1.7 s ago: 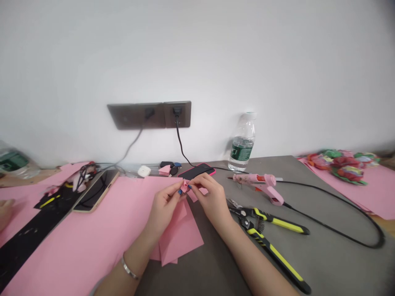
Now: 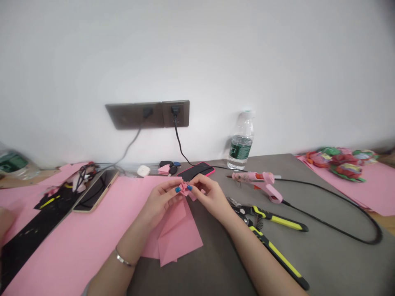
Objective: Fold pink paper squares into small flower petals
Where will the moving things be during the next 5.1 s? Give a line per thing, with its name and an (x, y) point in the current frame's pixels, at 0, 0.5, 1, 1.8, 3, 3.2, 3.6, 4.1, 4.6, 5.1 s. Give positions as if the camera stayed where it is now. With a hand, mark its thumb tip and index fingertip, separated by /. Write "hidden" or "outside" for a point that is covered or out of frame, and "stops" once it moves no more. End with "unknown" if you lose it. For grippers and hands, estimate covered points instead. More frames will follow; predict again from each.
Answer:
left hand: (182, 187)/(183, 180) (179, 184)/(181, 180) (183, 189)/(188, 179) (182, 191)/(185, 183) (182, 187)/(186, 181) (185, 192)/(188, 181) (185, 190)/(187, 181) (183, 192)/(188, 185) (183, 192)/(187, 188) (183, 192)/(185, 189)
right hand: (189, 186)/(188, 188) (188, 188)/(187, 191) (190, 185)/(189, 188) (189, 185)/(196, 186) (188, 187)/(186, 193) (190, 185)/(189, 190) (189, 187)/(188, 189) (187, 186)/(189, 191) stops

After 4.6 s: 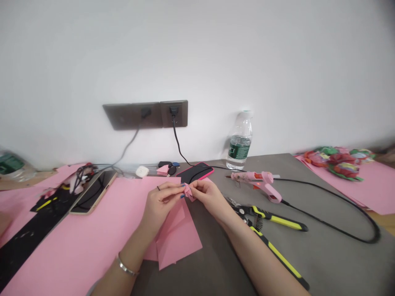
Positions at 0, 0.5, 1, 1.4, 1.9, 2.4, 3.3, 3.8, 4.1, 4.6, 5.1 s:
small pink paper flower: (188, 192) (186, 192) (184, 192) (185, 192) (186, 190) (180, 191) (182, 191) (181, 192) (181, 191) stops
left hand: (182, 193)/(187, 188) (183, 193)/(184, 190) (184, 191)/(185, 193) (184, 189)/(185, 187) (183, 189)/(184, 180) (181, 186)/(182, 188) (178, 195)/(183, 194) (179, 194)/(181, 197) (179, 191)/(181, 192) (178, 191)/(179, 192) (178, 188)/(174, 188)
right hand: (185, 188)/(189, 194) (186, 189)/(188, 194) (186, 190)/(188, 193) (186, 187)/(189, 192) (191, 181)/(192, 194) (187, 191)/(183, 192) (186, 191)/(183, 196) (185, 191)/(181, 197) (187, 190)/(184, 194) (187, 189)/(185, 188) (188, 184)/(185, 184)

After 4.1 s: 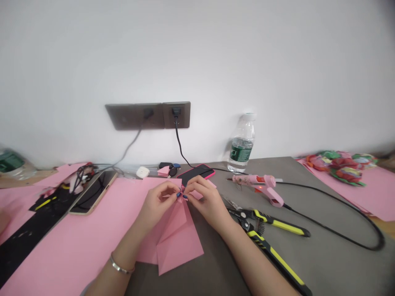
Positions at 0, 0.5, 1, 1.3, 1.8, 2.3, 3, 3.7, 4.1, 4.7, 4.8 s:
small pink paper flower: (182, 192) (183, 192) (181, 190) (186, 188) (186, 191) (183, 194) (136, 178) stops
creased pink paper square: (179, 241) (179, 241) (179, 241) (179, 241) (179, 241) (179, 241) (170, 233) (181, 197) stops
left hand: (180, 192)/(181, 193) (179, 192)/(179, 194) (179, 190)/(175, 190) (183, 192)/(181, 193) (180, 192)/(182, 192) (182, 193)/(182, 197) (170, 186)/(178, 186) (174, 185)/(165, 199) (172, 189)/(178, 185) (175, 190)/(175, 198) (179, 194)/(169, 204)
right hand: (188, 192)/(184, 196) (188, 191)/(186, 189) (189, 186)/(186, 185) (190, 184)/(191, 183) (191, 184)/(188, 184) (183, 195)/(183, 186) (186, 200)/(178, 202) (191, 182)/(185, 180) (197, 177)/(192, 176) (189, 184)/(189, 190) (187, 185)/(189, 193)

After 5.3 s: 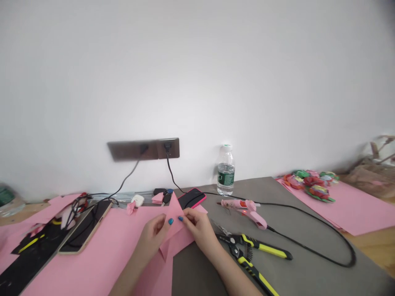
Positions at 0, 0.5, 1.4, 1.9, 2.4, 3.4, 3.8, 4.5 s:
creased pink paper square: (175, 226) (167, 240) (165, 236) (167, 239) (169, 243) (171, 243) (175, 232) (175, 236)
left hand: (175, 220)/(169, 230) (158, 209)/(159, 222) (154, 208)/(159, 208) (157, 209)/(160, 208) (160, 211)/(164, 214) (169, 218)/(166, 229) (161, 215)/(160, 227) (160, 223)/(158, 231)
right hand: (177, 215)/(180, 223) (171, 222)/(176, 232) (170, 228)/(176, 235) (170, 227)/(174, 233) (171, 230)/(179, 239) (171, 228)/(180, 239) (178, 222)/(179, 229) (178, 224)/(178, 231)

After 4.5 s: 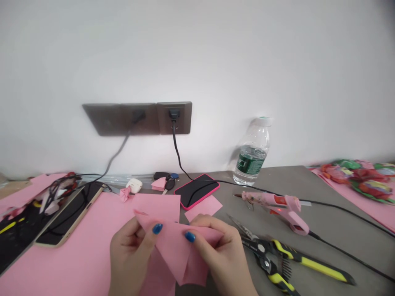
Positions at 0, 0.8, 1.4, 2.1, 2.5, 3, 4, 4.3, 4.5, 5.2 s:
creased pink paper square: (181, 247) (181, 246) (181, 240) (179, 252) (183, 243) (180, 247) (171, 265) (180, 277) (183, 280) (190, 274)
left hand: (158, 222)/(155, 231) (159, 221)/(156, 234) (142, 218)/(158, 220) (132, 214)/(145, 226) (167, 222)/(149, 254) (150, 216)/(135, 249) (165, 210)/(154, 233) (181, 225)/(180, 248) (181, 226)/(182, 251) (183, 229)/(167, 250)
right hand: (186, 231)/(186, 241) (189, 224)/(188, 239) (194, 220)/(193, 233) (190, 225)/(191, 240) (191, 218)/(194, 233) (186, 222)/(192, 238) (178, 243)/(194, 254) unknown

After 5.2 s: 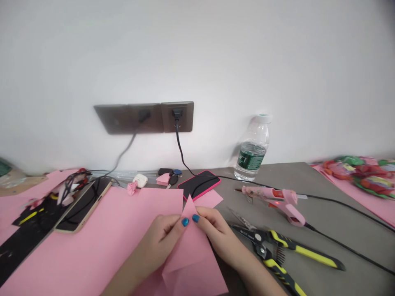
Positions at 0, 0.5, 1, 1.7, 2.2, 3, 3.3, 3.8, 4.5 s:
creased pink paper square: (192, 255) (188, 264) (200, 249) (189, 206) (181, 216) (182, 223) (181, 222) (184, 229) (185, 229)
left hand: (186, 218)/(172, 236) (189, 224)/(180, 244) (187, 230)/(166, 241) (170, 206)/(159, 230) (180, 208)/(176, 219) (178, 211)/(166, 232) (180, 207)/(177, 218) (183, 210)/(183, 213) (182, 213)/(181, 216)
right hand: (193, 214)/(194, 233) (189, 215)/(197, 235) (211, 193)/(215, 211) (201, 197)/(204, 210) (188, 206)/(193, 217) (190, 206)/(190, 218) (190, 206)/(189, 220) (186, 212)/(191, 223) (187, 214)/(190, 224)

